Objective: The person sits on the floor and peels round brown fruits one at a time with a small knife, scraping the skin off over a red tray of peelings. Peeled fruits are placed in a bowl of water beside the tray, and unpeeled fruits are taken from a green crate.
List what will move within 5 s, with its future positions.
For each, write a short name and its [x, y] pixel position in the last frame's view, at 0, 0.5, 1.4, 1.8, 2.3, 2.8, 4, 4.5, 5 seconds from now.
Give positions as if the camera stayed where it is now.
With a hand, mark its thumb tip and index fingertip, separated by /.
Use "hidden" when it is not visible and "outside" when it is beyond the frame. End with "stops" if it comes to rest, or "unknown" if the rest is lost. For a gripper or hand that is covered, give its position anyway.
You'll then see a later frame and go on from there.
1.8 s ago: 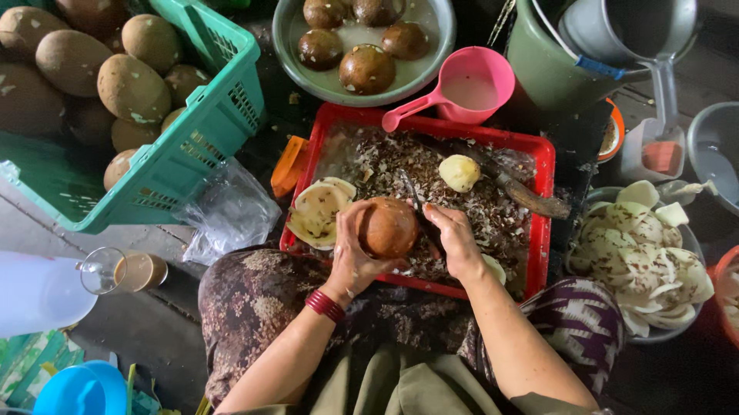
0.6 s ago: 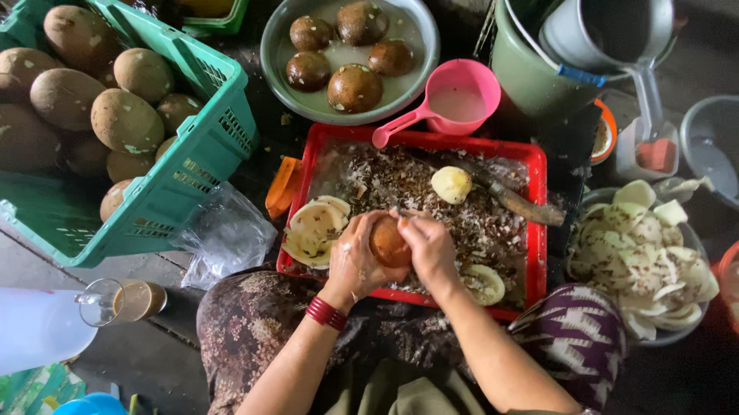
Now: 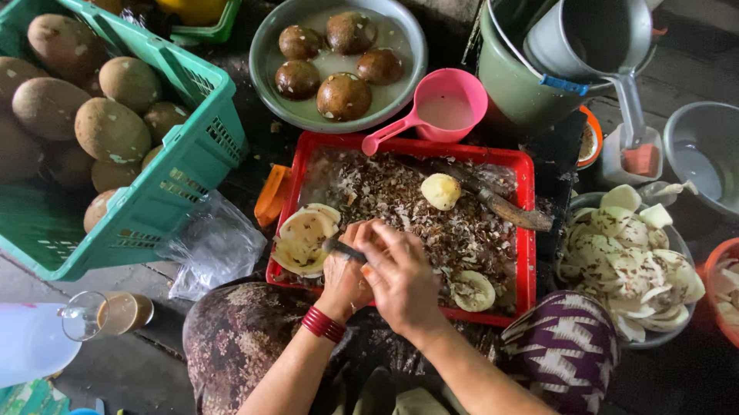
round brown fruit (shelled coconut): [367, 251] [387, 250] [385, 250] [385, 251] [382, 247] [372, 246] [382, 246] [376, 240] [382, 247]
small black-handled knife: [364, 258] [394, 212] [397, 218] [393, 222] [397, 217] [375, 253] [401, 215] [360, 243] hidden
left hand: [395, 268]/[384, 223] [395, 265]/[380, 227] [394, 280]/[379, 221] [395, 283]/[383, 216] [394, 280]/[375, 220] [395, 265]/[380, 215] [394, 279]/[373, 212] [397, 265]/[379, 212] [393, 272]/[381, 226]
right hand: [375, 251]/[376, 238] [397, 229]/[390, 227] [394, 223]/[388, 223] [399, 216]/[392, 221] [400, 223]/[390, 221] [372, 259]/[376, 241] [403, 222]/[393, 221] [381, 236]/[388, 212] [389, 231]/[393, 213]

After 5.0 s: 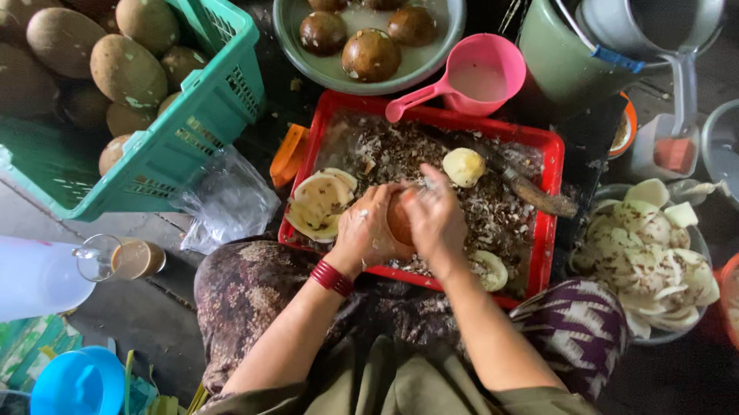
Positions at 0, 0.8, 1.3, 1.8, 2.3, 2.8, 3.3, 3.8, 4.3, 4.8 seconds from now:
small black-handled knife: hidden hidden hidden hidden [419, 189] [404, 191] stops
right hand: [407, 202]/[413, 185] [402, 212]/[405, 207] [406, 211]/[410, 203] [414, 205]/[408, 195] [419, 194]/[410, 210] [412, 199]/[410, 195] stops

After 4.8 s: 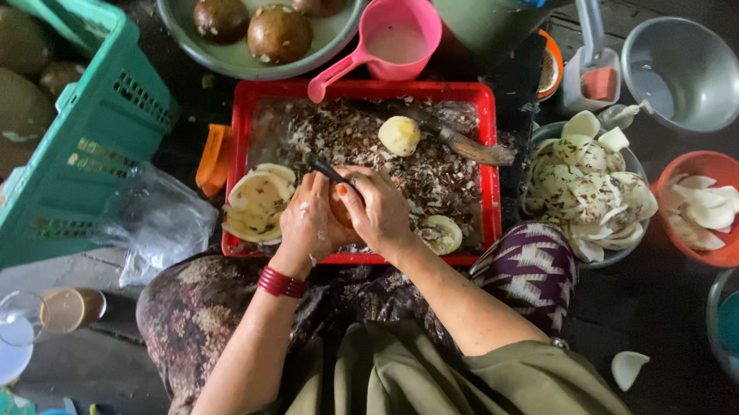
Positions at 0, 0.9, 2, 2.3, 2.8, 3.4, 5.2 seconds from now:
round brown fruit (shelled coconut): [343, 205] [346, 202] [337, 198] [333, 193] [343, 198] stops
small black-handled knife: [335, 175] [351, 162] [334, 191] [329, 200] [359, 168] [392, 201] [390, 210]
left hand: [366, 225]/[337, 176] [362, 234]/[333, 175] [363, 222]/[335, 165] [368, 217]/[343, 160] [362, 232]/[327, 161] [362, 231]/[326, 169] [365, 234]/[328, 167]
right hand: [342, 184]/[341, 172] [346, 170]/[337, 170] [343, 187]/[340, 175] [333, 185]/[331, 173] [359, 168]/[355, 163] [412, 172]/[393, 172] unknown

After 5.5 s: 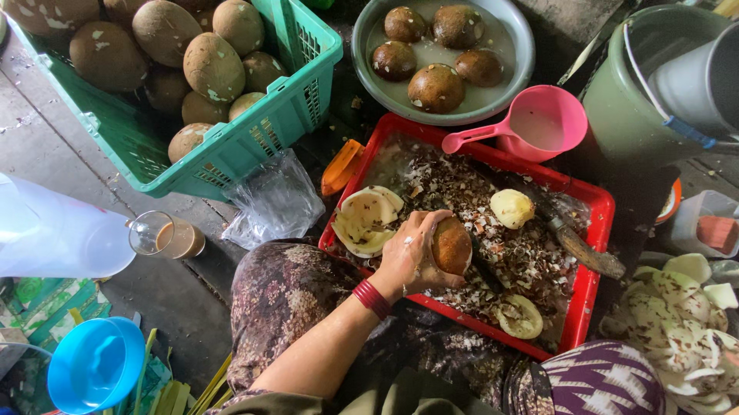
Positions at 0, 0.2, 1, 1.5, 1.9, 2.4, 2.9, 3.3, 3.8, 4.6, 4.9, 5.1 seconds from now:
round brown fruit (shelled coconut): [450, 246] [451, 245] [449, 244] [452, 248] [450, 246] [445, 246] [446, 244] [444, 244] [444, 244] [436, 240] [448, 247] [453, 246]
small black-handled knife: [486, 273] [486, 273] [486, 273] [486, 273] [486, 273] [479, 256] [479, 232] [500, 238] [479, 238] [417, 245] [447, 225] [473, 209]
left hand: [460, 285]/[449, 213] [460, 285]/[449, 213] [458, 281]/[449, 212] [460, 284]/[449, 214] [457, 286]/[444, 214] [454, 288]/[441, 205] [453, 283]/[442, 213] [452, 282]/[440, 211] [458, 279]/[436, 211] [462, 264]/[449, 212] [458, 265]/[452, 216] [456, 277]/[448, 218]

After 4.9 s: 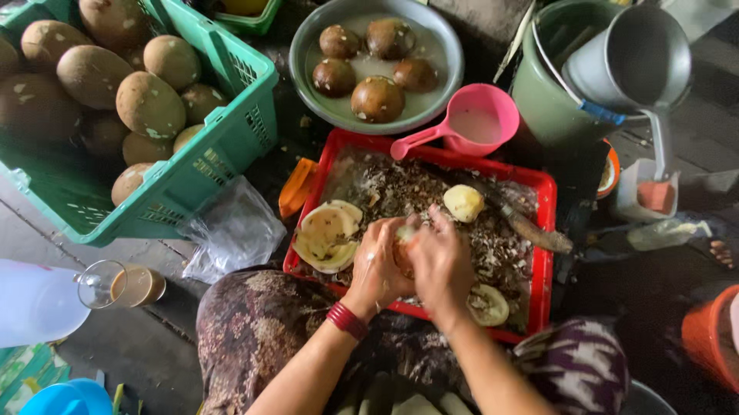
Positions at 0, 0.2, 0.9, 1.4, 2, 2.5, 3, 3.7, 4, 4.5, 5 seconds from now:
small black-handled knife: [395, 230] [417, 211] hidden hidden hidden [433, 226] [438, 223] [447, 219] [431, 229] [400, 250] hidden
left hand: [418, 266]/[404, 220] [418, 277]/[401, 222] [424, 276]/[394, 210] [420, 277]/[404, 220] [414, 265]/[406, 216] [416, 281]/[399, 221] [421, 280]/[405, 222] [411, 289]/[414, 229] [423, 269]/[411, 219] stops
right hand: [411, 241]/[409, 227] [414, 231]/[408, 226] [418, 250]/[420, 233] [409, 247]/[422, 223] [400, 234]/[403, 223] [432, 226]/[421, 219] [418, 239]/[416, 231] [444, 225]/[437, 219] [416, 241]/[412, 238] [409, 249]/[411, 244] [421, 233]/[424, 218]

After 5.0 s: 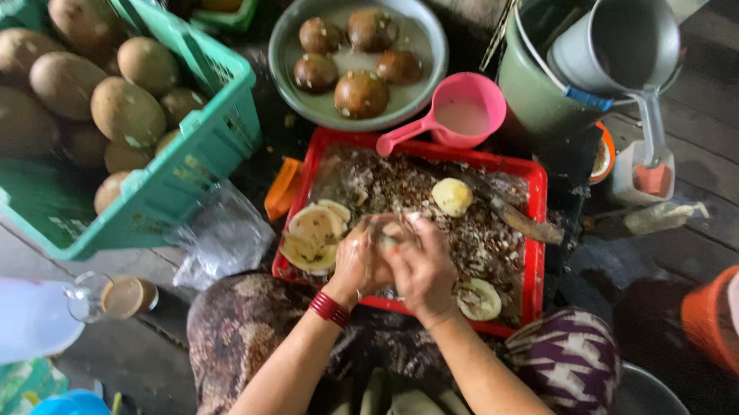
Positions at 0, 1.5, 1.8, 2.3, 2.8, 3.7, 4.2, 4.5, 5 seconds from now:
round brown fruit (shelled coconut): [387, 241] [387, 249] [386, 250] [394, 249] [400, 255] [397, 248] [395, 249] [397, 248] [386, 244]
left hand: [410, 263]/[393, 217] [408, 285]/[376, 220] [404, 275]/[385, 216] [407, 275]/[399, 222] [396, 280]/[403, 226] [409, 275]/[395, 219] [411, 275]/[389, 215] [405, 275]/[396, 221] [410, 268]/[403, 220]
right hand: [408, 233]/[411, 217] [422, 229]/[412, 223] [405, 242]/[403, 237] [401, 232]/[399, 227] [420, 220]/[401, 220] [407, 223]/[401, 227] [417, 240]/[406, 240] [408, 225]/[398, 225] [401, 234]/[402, 217]

